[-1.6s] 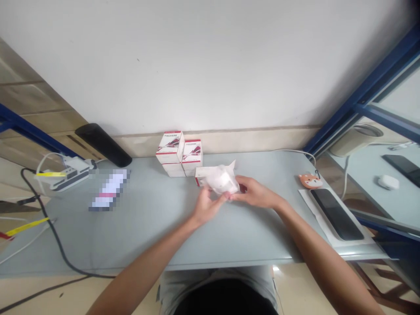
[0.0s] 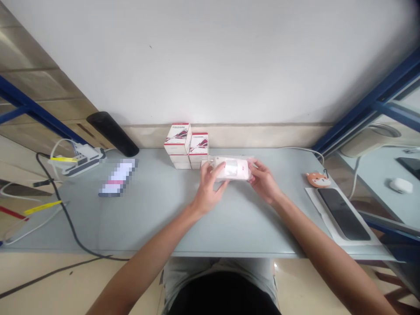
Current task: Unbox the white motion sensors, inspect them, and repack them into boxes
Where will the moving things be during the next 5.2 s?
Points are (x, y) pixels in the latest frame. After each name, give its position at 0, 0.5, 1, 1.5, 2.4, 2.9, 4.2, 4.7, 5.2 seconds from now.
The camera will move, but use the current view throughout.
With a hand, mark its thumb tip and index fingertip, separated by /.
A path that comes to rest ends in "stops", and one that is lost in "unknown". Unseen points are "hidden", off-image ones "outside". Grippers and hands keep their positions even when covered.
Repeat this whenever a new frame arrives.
white motion sensor in plastic bag: (232, 169) (228, 175) (228, 184) (238, 171) (223, 179) (250, 148) (246, 150) (246, 149) (237, 157)
red and white cardboard box: (216, 166) (216, 166) (216, 166) (216, 166) (216, 166) (226, 166) (228, 168) (224, 167) (221, 175)
left hand: (227, 181)/(224, 164) (227, 181)/(224, 170) (223, 172)/(228, 169) (226, 189)/(235, 166) (209, 165)/(218, 174) (221, 176)/(223, 164) (223, 178)/(223, 169) (224, 182)/(228, 169) (227, 189)/(232, 181)
right hand: (248, 163)/(246, 164) (247, 166)/(249, 170) (244, 172)/(246, 178) (250, 161)/(250, 169) (234, 197)/(230, 166) (260, 158)/(261, 157) (249, 163)/(256, 163) (251, 166)/(257, 163) (248, 173)/(255, 168)

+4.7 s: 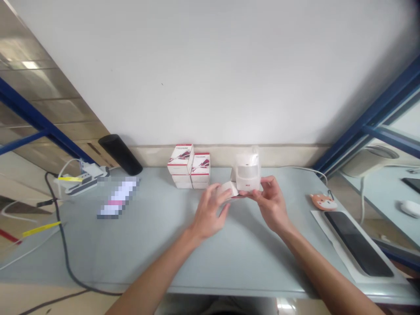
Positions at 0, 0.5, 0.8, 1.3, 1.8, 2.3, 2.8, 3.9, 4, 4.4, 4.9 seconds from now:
white motion sensor in plastic bag: (247, 171) (238, 180) (227, 188) (227, 187) (224, 188) (224, 195) hidden hidden hidden hidden hidden
red and white cardboard box: (225, 192) (223, 200) (220, 209) (219, 207) (221, 200) (221, 202) (221, 199) (231, 209) (231, 211) (232, 208) (230, 208)
left hand: (226, 205)/(230, 191) (229, 213)/(234, 205) (232, 214)/(229, 208) (230, 210)/(213, 195) (226, 206)/(215, 189) (225, 209)/(221, 196) (226, 208)/(228, 196) (228, 215)/(229, 200) (224, 211)/(229, 201) (224, 210)/(230, 201) (226, 216)/(232, 204)
right hand: (253, 189)/(259, 185) (250, 197)/(256, 192) (244, 205)/(248, 200) (241, 203)/(240, 197) (241, 204)/(234, 192) (240, 208)/(231, 194) (239, 209)/(229, 199) (244, 204)/(239, 201) (243, 205)/(238, 203) (240, 208)/(238, 205) (239, 211)/(234, 210)

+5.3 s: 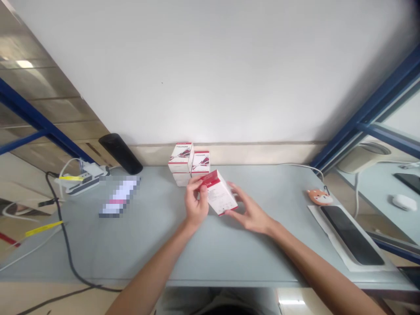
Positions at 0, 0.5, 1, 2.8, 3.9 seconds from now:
red and white cardboard box: (218, 192) (207, 158) (200, 159) (284, 155) (291, 157)
red and white cardboard box: (181, 157) (181, 157) (181, 157) (262, 154) (268, 155)
red and white cardboard box: (182, 177) (182, 177) (182, 177) (262, 172) (263, 169)
red and white cardboard box: (183, 183) (183, 183) (183, 183) (266, 181) (261, 181)
red and white cardboard box: (201, 163) (201, 163) (201, 163) (281, 176) (281, 176)
red and white cardboard box: (200, 183) (200, 183) (200, 183) (275, 182) (276, 183)
left hand: (204, 190)/(205, 184) (166, 172)/(168, 164) (178, 171)/(178, 165) (271, 176)/(255, 158) (218, 188)/(223, 184)
right hand: (226, 214)/(227, 183) (202, 175)/(199, 168) (209, 174)/(211, 158) (297, 165)/(285, 160) (301, 164)/(292, 161)

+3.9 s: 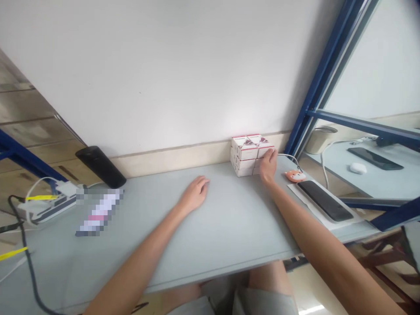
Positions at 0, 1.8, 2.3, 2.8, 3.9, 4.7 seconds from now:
red and white cardboard box: (245, 147) (245, 147) (245, 147) (245, 147) (206, 180) (209, 184)
left hand: (205, 186)/(210, 182) (205, 188)/(211, 183) (205, 188)/(210, 183) (205, 188)/(210, 183) (208, 188)/(202, 170) (210, 191)/(206, 172)

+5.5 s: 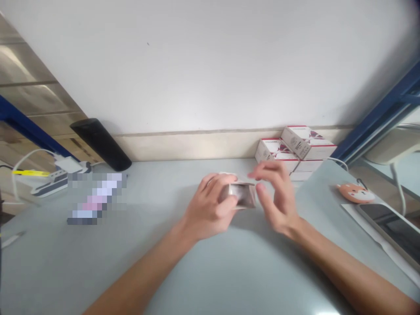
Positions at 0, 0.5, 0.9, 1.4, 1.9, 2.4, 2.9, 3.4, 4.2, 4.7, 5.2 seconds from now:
red and white cardboard box: (235, 193) (229, 182) (231, 190) (234, 185) (212, 171) (208, 179) stops
white motion sensor with antenna: hidden hidden hidden (252, 177) (260, 189) (241, 190) (249, 195) (248, 196) (241, 189) (239, 194) (233, 188)
clear plastic bag: hidden hidden hidden (255, 175) (262, 186) (243, 188) (250, 191) (250, 187) (250, 175) (294, 135) (251, 165)
left hand: (236, 200)/(236, 204) (234, 194)/(234, 187) (220, 200)/(250, 197) (217, 199)/(253, 190) (219, 184)/(227, 167) (244, 195)/(231, 173) (251, 206)/(249, 188) (246, 200)/(252, 191) (225, 179)/(239, 182) (233, 201)/(238, 181) (226, 184)/(237, 179)
right hand: (256, 187)/(247, 180) (249, 178)/(248, 180) (243, 181)/(237, 183) (257, 165)/(257, 168) (269, 165)/(270, 169) (257, 165)/(256, 163) (257, 165)/(257, 169) (263, 159)/(264, 162) (273, 157)/(270, 159) (300, 155)/(316, 147) (261, 177)/(248, 172)

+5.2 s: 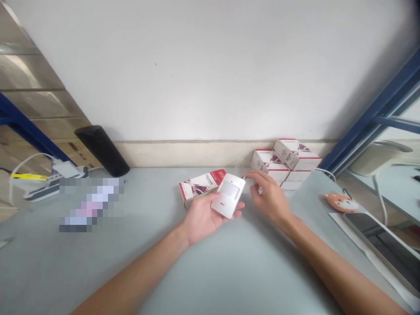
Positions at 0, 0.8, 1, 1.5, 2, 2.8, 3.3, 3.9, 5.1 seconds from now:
white motion sensor with antenna: (228, 195) (236, 203) (241, 211) (235, 213) (232, 211) stops
left hand: (223, 191)/(232, 187) (228, 199)/(239, 187) (232, 205)/(241, 193) (227, 202)/(242, 199) (223, 201)/(239, 196) stops
right hand: (255, 185)/(243, 180) (258, 172)/(250, 176) (282, 159)/(275, 165) (343, 145)/(338, 145) (332, 140)/(338, 164) (332, 156)/(336, 157) (335, 154)/(336, 149) (333, 146)/(335, 153) (330, 148)/(339, 157)

